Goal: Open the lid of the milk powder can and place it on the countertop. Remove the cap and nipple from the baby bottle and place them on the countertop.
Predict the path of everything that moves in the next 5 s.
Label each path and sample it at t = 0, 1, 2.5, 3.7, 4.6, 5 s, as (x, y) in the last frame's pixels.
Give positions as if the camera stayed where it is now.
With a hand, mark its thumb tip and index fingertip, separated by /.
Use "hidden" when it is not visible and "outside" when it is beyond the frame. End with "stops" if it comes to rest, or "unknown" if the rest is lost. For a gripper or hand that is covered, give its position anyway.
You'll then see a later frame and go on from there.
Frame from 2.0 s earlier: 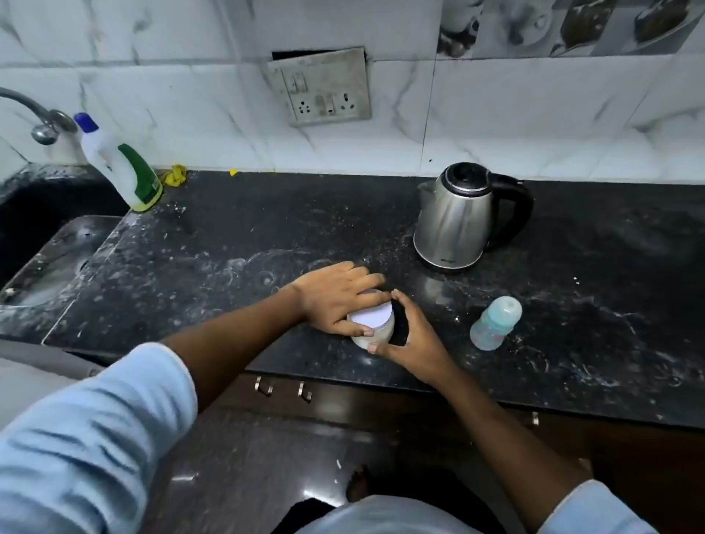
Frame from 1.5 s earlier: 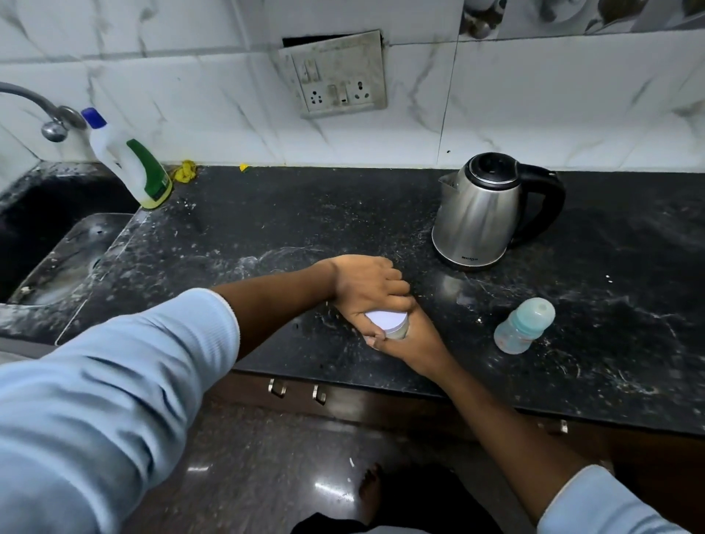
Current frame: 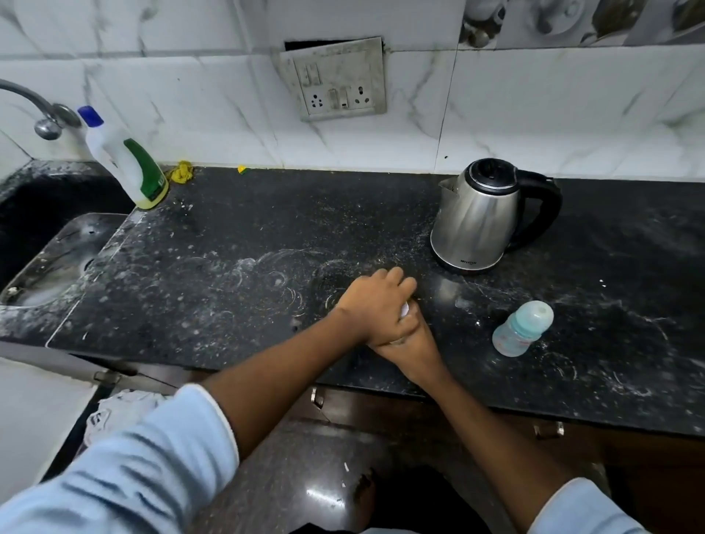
lavender round jar lid: (401, 308) (393, 310) (391, 311) (324, 311) (314, 329) (314, 329)
clear milk powder jar: hidden (390, 335) (389, 333) (385, 319) stops
left hand: (417, 309)/(400, 294) (400, 335)/(387, 294) (365, 329)/(424, 317) (337, 329)/(310, 303) (397, 342)/(369, 283) (529, 341)/(491, 283)
right hand: (367, 339)/(384, 301) (364, 340)/(390, 296) (368, 337)/(389, 295) (369, 345)/(393, 301) (364, 350)/(395, 299) (562, 294)/(560, 286)

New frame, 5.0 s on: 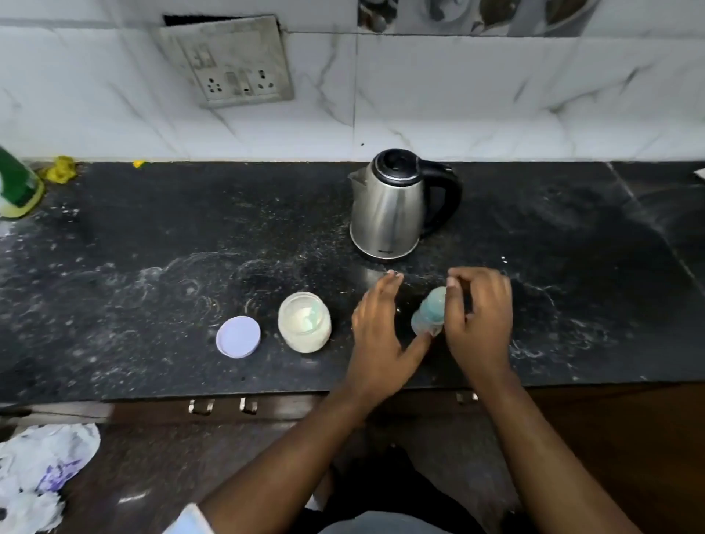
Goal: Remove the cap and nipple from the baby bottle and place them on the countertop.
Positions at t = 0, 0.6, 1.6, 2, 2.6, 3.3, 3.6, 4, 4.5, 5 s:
clear plastic bottle cap: (438, 301) (437, 299) (433, 306) (484, 280) (477, 291) stops
left hand: (431, 328)/(395, 276) (450, 323)/(434, 304) (443, 330)/(437, 310) (453, 330)/(436, 301) (451, 330)/(431, 303) (448, 329)/(439, 304) (445, 331)/(441, 310) (444, 331)/(441, 304) (444, 331)/(436, 304) (445, 330)/(445, 306)
right hand: (456, 281)/(453, 274) (421, 306)/(449, 291) (432, 313)/(432, 289) (480, 278)/(481, 263) (475, 305)/(480, 288) (426, 321)/(435, 297) (433, 323)/(428, 292) (428, 321)/(432, 293) (437, 325)/(427, 290) (430, 326)/(436, 291)

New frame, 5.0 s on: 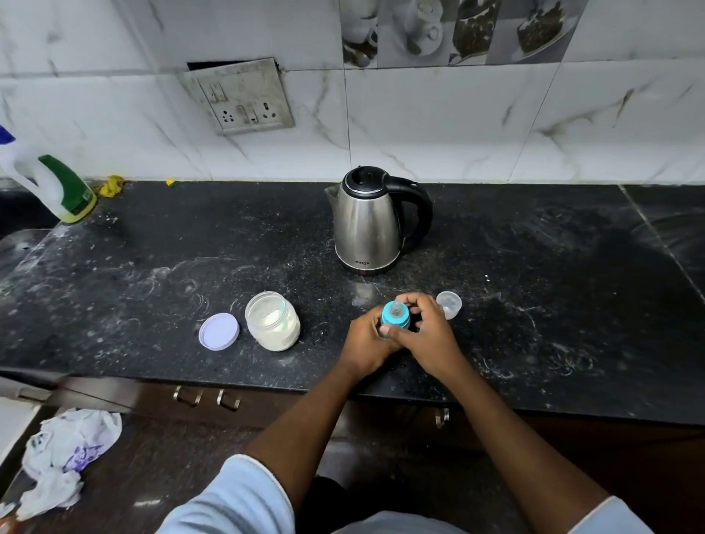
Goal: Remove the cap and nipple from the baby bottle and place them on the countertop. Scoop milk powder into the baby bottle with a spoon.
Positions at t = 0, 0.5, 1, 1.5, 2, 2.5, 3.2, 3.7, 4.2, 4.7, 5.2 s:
bottle nipple with blue ring: (395, 314) (396, 314) (443, 280) (458, 336) (459, 337) (459, 335) (450, 335) stops
small mint green scoop: (281, 316) (281, 316) (281, 316) (281, 316) (281, 316) (281, 316) (281, 316) (281, 316) (273, 317) (264, 307) (266, 311)
left hand: (406, 339)/(405, 315) (404, 339)/(404, 316) (412, 344)/(401, 318) (412, 344)/(400, 317) (412, 344)/(399, 318) (417, 354)/(392, 305) (292, 301)/(258, 247) (275, 344)/(252, 291) (278, 339)/(257, 293) (276, 327)/(245, 288) (277, 326)/(249, 287)
right hand: (385, 332)/(395, 299) (384, 336)/(390, 291) (430, 295)/(441, 264) (464, 349)/(453, 321) (463, 356)/(453, 321) (463, 342)/(457, 311) (323, 278)/(315, 264) (277, 302)/(277, 307) (276, 301)/(275, 301) (269, 308)/(270, 316) (262, 316)/(259, 317)

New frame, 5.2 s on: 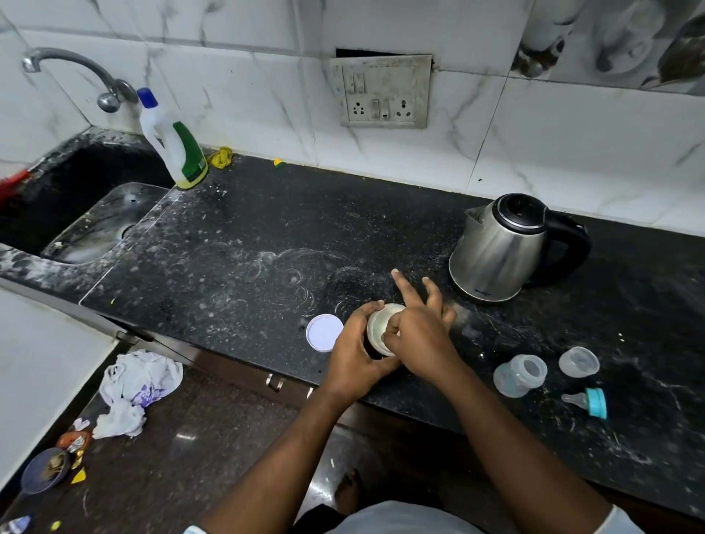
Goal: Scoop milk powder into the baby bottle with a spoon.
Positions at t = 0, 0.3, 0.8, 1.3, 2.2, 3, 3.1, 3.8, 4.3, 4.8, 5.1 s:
clear baby bottle: (519, 375) (519, 375) (519, 375) (519, 375) (519, 375) (536, 378) (547, 371) (562, 367) (557, 361) stops
small mint green scoop: (386, 329) (387, 331) (398, 325) (402, 327) (502, 317) (575, 365) (578, 360) (585, 350) (578, 345) stops
left hand: (406, 353)/(379, 304) (405, 355)/(378, 306) (406, 357)/(384, 312) (402, 366)/(382, 319) (511, 366)/(453, 292) (556, 394)/(546, 361) (566, 390)/(556, 355) (586, 385)/(566, 347) (580, 380)/(561, 343) (578, 378)/(553, 337) (575, 379)/(553, 340)
right hand: (387, 336)/(382, 335) (395, 328)/(399, 338) (414, 319)/(416, 330) (421, 325)/(420, 335) (534, 325)/(528, 331) (610, 381)/(606, 379) (615, 377)/(609, 372) (628, 370)/(621, 362) (619, 359)/(613, 352) stops

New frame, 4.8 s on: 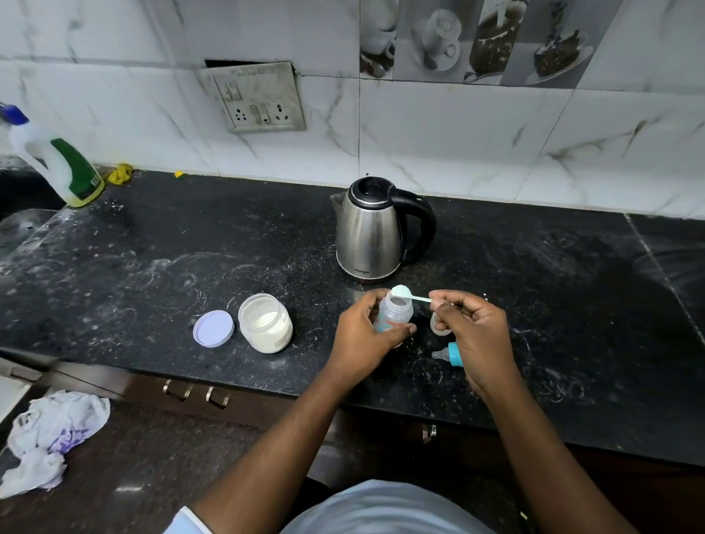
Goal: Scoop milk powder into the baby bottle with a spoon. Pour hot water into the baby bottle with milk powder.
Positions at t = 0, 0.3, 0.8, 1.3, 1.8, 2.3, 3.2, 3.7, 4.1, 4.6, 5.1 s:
clear baby bottle: (393, 313) (395, 313) (394, 315) (384, 337) (381, 339) (381, 339) (381, 339) (378, 332) (350, 284) (323, 261) (328, 256)
small mint green scoop: (410, 295) (412, 295) (412, 299) (416, 301) (401, 292) (266, 293) (267, 317) (267, 317) (267, 317) hidden hidden
steel kettle with black handle: (369, 230) (369, 230) (369, 230) (369, 230) (369, 230) (369, 230) (372, 231) (376, 230) (407, 192) (409, 210) (415, 198)
left hand: (414, 326)/(394, 294) (413, 328)/(396, 297) (411, 332)/(392, 300) (402, 355)/(385, 326) (396, 364)/(355, 307) (258, 324)/(222, 289) (397, 356)/(379, 303) (395, 348)/(387, 317) (364, 303)/(353, 269) (340, 280)/(331, 246) (343, 274)/(333, 240)
right hand: (437, 299)/(433, 293) (438, 301)/(434, 295) (437, 305)/(434, 298) (437, 314)/(431, 310) (421, 307)/(414, 302) (283, 286)/(282, 289) (429, 180)/(420, 207) (431, 197)/(423, 203) (468, 108)/(466, 134) (434, 86)/(463, 127) (413, 71)/(451, 95)

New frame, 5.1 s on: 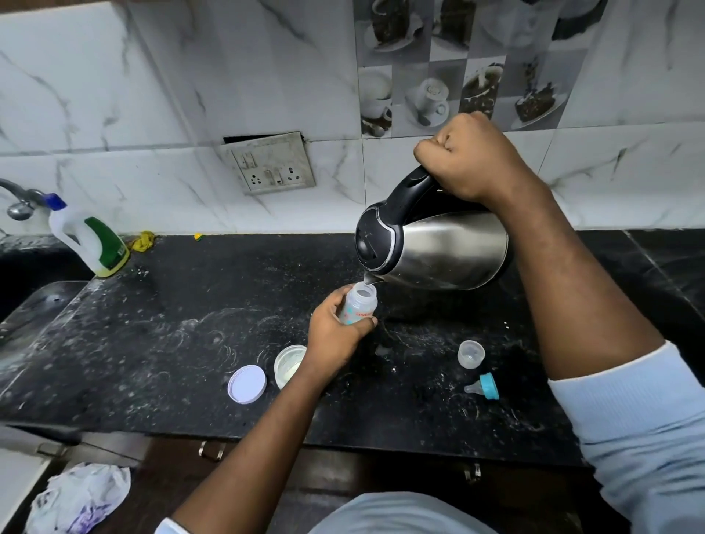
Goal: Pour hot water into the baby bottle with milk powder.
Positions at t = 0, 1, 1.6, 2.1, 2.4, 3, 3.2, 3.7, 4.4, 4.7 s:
clear baby bottle: (358, 305) (365, 304) (365, 310) (365, 313) stops
left hand: (373, 320)/(361, 289) (381, 320)/(367, 287) (379, 326)/(367, 292) (380, 329)/(371, 294) (379, 332)/(372, 296) (378, 334)/(371, 302) stops
right hand: (426, 147)/(462, 163) (396, 148)/(435, 164) (395, 151)/(437, 163) (400, 160)/(442, 171) (400, 164)/(442, 174) (400, 165)/(443, 171) (404, 165)/(444, 175) (404, 166)/(443, 178) (399, 170)/(438, 179) (396, 170)/(436, 178)

